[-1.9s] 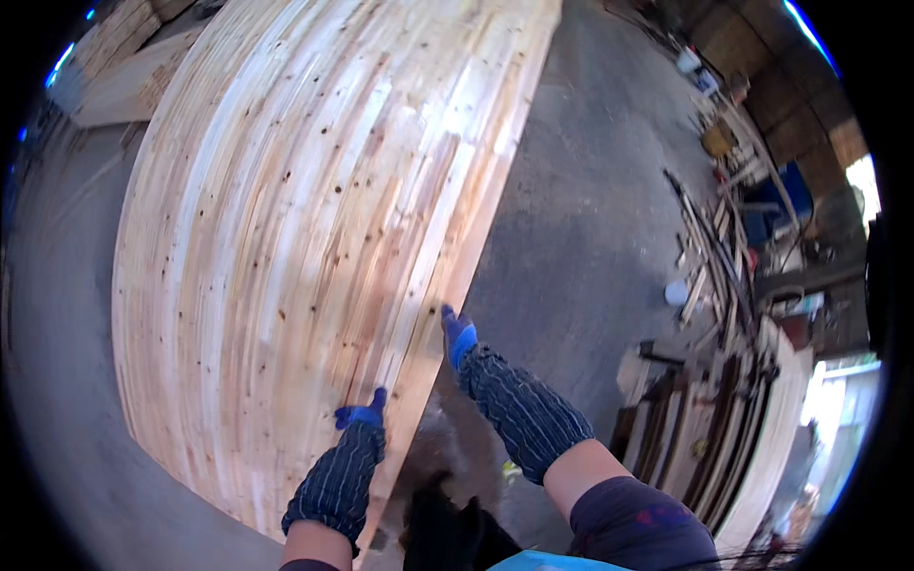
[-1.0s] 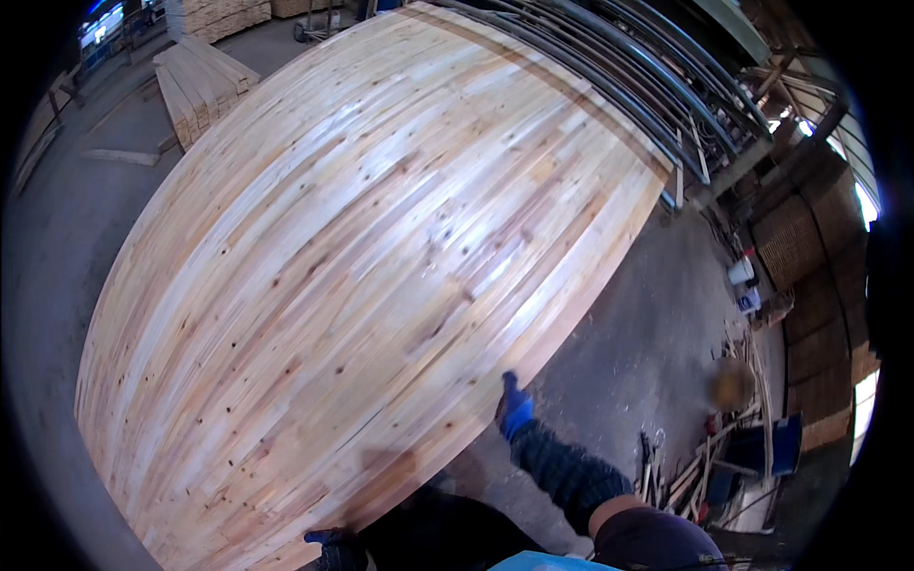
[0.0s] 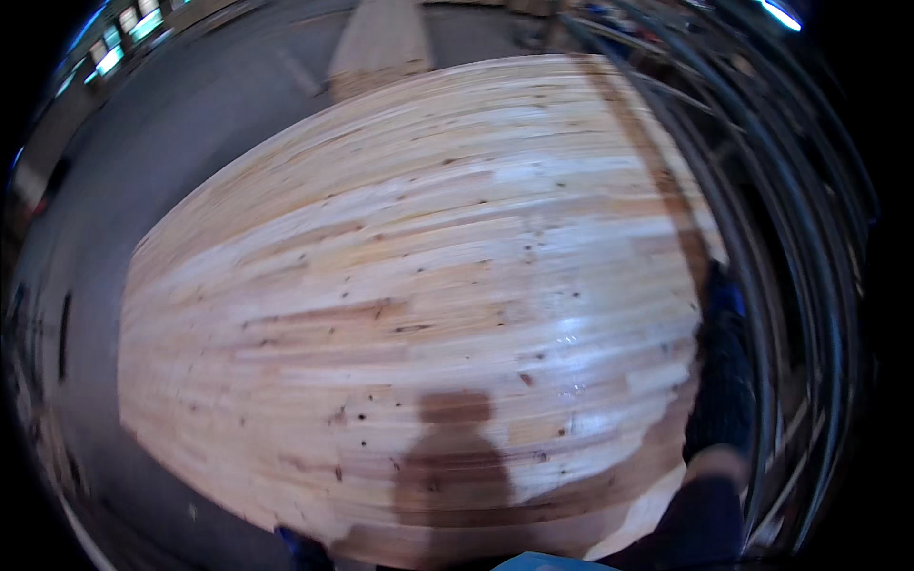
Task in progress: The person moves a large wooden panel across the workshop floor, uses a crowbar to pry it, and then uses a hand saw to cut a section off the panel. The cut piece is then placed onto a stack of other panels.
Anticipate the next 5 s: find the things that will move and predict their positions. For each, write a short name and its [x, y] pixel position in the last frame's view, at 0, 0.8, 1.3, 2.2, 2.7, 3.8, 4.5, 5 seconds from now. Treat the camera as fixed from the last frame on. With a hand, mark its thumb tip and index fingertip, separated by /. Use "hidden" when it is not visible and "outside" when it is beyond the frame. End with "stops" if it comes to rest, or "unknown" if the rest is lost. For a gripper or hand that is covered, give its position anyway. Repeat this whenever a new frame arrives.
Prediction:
large laminated wooden panel: [421, 293] [350, 330] [339, 335] [389, 390] [576, 400] [127, 196] stops
left hand: [274, 500]/[294, 483] [292, 523]/[306, 504] [288, 529]/[300, 511] [620, 538]/[618, 532] [648, 531]/[647, 525] unknown
right hand: [719, 270]/[726, 266] [728, 237]/[733, 232] [728, 241]/[733, 234] [664, 286]/[656, 301] [694, 301]/[676, 322] unknown

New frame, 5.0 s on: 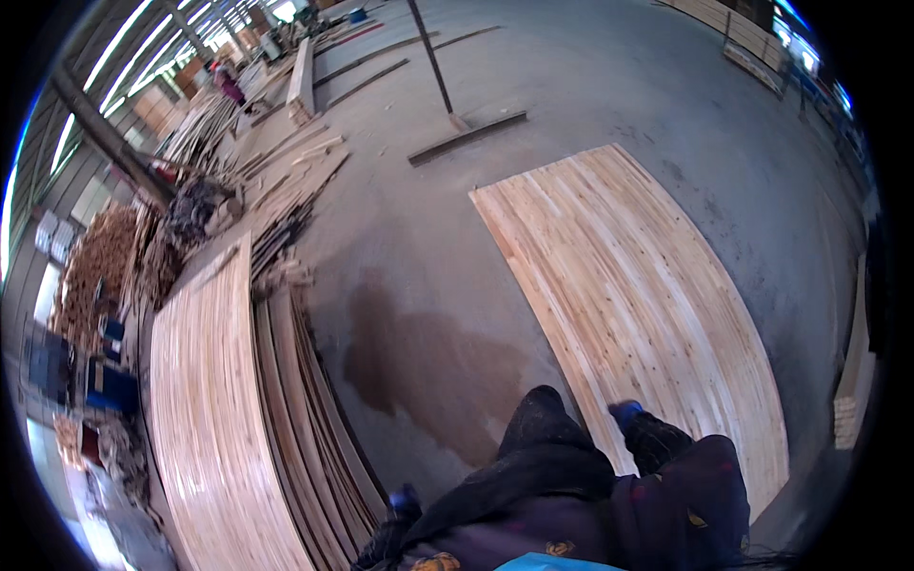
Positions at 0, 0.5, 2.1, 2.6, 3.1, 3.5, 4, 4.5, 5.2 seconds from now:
rusty metal post with T-shaped base: [430, 51] [430, 51] [444, 9] [445, 12] [433, 31] [432, 38] [429, 37] [430, 37] [429, 46]
left hand: [414, 493]/[410, 491] [394, 302]/[389, 304] [410, 20]/[415, 15] [443, 12]/[448, 14] [432, 18]/[434, 18] [430, 28]/[435, 28] [427, 28]/[431, 27] [427, 29]/[430, 27] [458, 30]/[463, 30]
right hand: [609, 407]/[615, 412] [528, 191]/[533, 194] [443, 28]/[452, 30] [451, 34]/[457, 38] [439, 51]/[441, 57] [441, 53]/[443, 60] [439, 53]/[441, 59] [442, 50]/[444, 57] [443, 46]/[438, 50]

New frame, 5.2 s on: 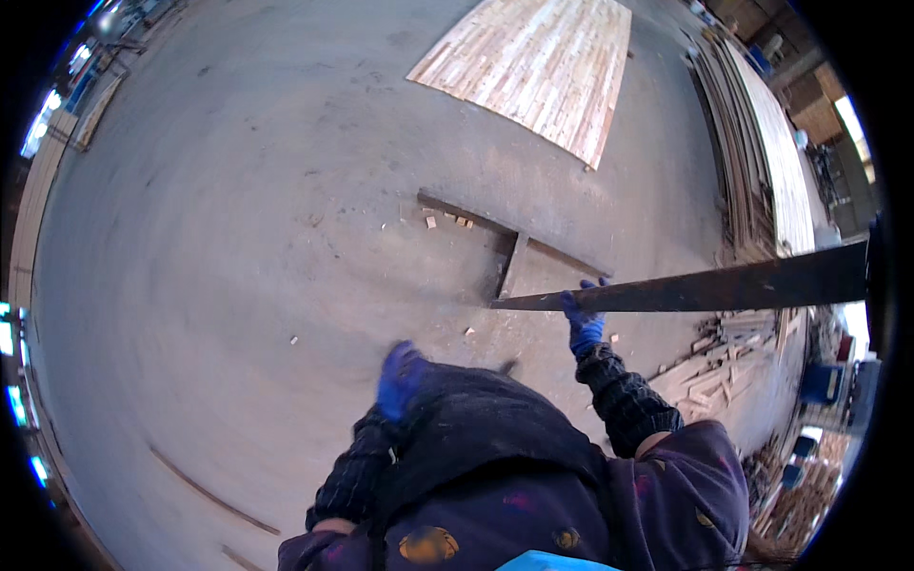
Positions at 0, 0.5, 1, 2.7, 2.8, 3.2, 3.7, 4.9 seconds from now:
large laminated wooden panel: [540, 60] [540, 60] [540, 60] [540, 60] [460, 89] [455, 83] [474, 65] [502, 44]
rusty metal post with T-shaped base: [614, 298] [609, 322] [559, 361] stops
left hand: [418, 364]/[407, 345] [340, 259]/[331, 236] [343, 165]/[336, 143] [417, 62]/[411, 57] [424, 62]/[419, 60] [423, 54]/[421, 63] [423, 50]/[420, 60] [437, 39]/[437, 51]
right hand: [562, 297]/[597, 278] [574, 304]/[595, 291] [558, 321]/[551, 345] [433, 90]/[437, 97] [430, 88]/[436, 92] [437, 86]/[435, 94] [438, 85]/[438, 90] [444, 68]/[444, 76]

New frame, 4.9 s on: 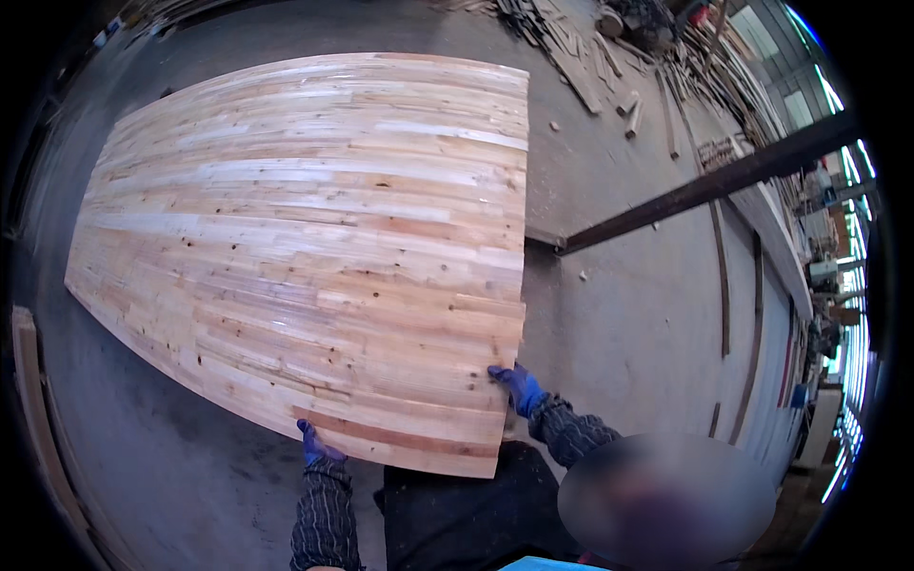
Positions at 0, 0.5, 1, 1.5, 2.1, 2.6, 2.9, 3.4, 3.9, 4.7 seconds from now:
large laminated wooden panel: [286, 236] [321, 237] [304, 226] [291, 248] [194, 166] stops
left hand: [296, 421]/[321, 407] [298, 429]/[324, 414] [301, 439]/[329, 430] [312, 450]/[330, 455] [150, 551]/[127, 527] unknown
right hand: [491, 367]/[487, 362] [502, 364]/[496, 359] [500, 365]/[495, 364] [488, 383]/[495, 386] [389, 524]/[447, 424] [20, 263]/[50, 212] unknown

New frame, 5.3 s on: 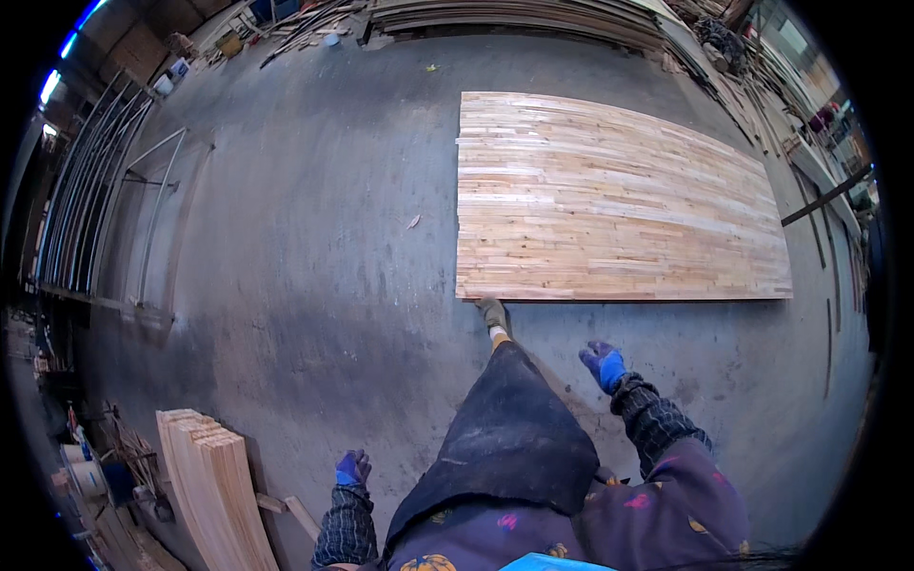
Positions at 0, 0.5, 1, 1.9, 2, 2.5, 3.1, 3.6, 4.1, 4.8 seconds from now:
large laminated wooden panel: [628, 200] [628, 200] [628, 200] [550, 229] [547, 228] [541, 225] [538, 223] [524, 229] [529, 226] [531, 198]
wooden support beam: [520, 82] [520, 82] [520, 82] hidden hidden hidden hidden hidden [490, 320] [490, 311]
left hand: [353, 454]/[357, 451] [378, 415]/[381, 414] [448, 330]/[446, 330] [484, 309]/[465, 301] [483, 307]/[464, 300] stops
right hand: [582, 354]/[591, 344] [557, 318]/[555, 311] [527, 293]/[522, 301] [515, 290]/[505, 300] [513, 288]/[504, 299] [514, 288]/[506, 297] [514, 292]/[508, 298] [511, 286]/[507, 292] [517, 289]/[510, 295] [531, 311]/[539, 304]

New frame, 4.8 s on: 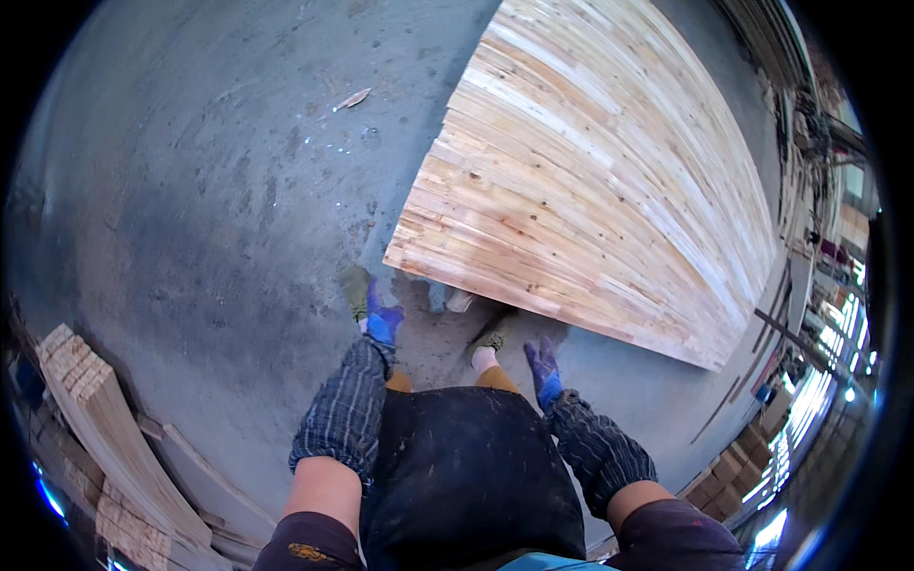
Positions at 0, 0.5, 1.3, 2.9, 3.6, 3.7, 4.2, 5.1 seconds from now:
large laminated wooden panel: [621, 178] [598, 199] [638, 168] [653, 193] stops
wooden support beam: [460, 301] [460, 301] [460, 301] [460, 301] [460, 301] [460, 301] [460, 301] outside
left hand: [399, 304]/[376, 278] [409, 234]/[399, 229] [391, 250]/[390, 242] [126, 149]/[138, 104] unknown
right hand: [526, 355]/[540, 340] [482, 309]/[471, 309] [510, 318]/[509, 309] [548, 377]/[550, 379] [553, 144]/[552, 192] [559, 129]/[560, 179] outside outside

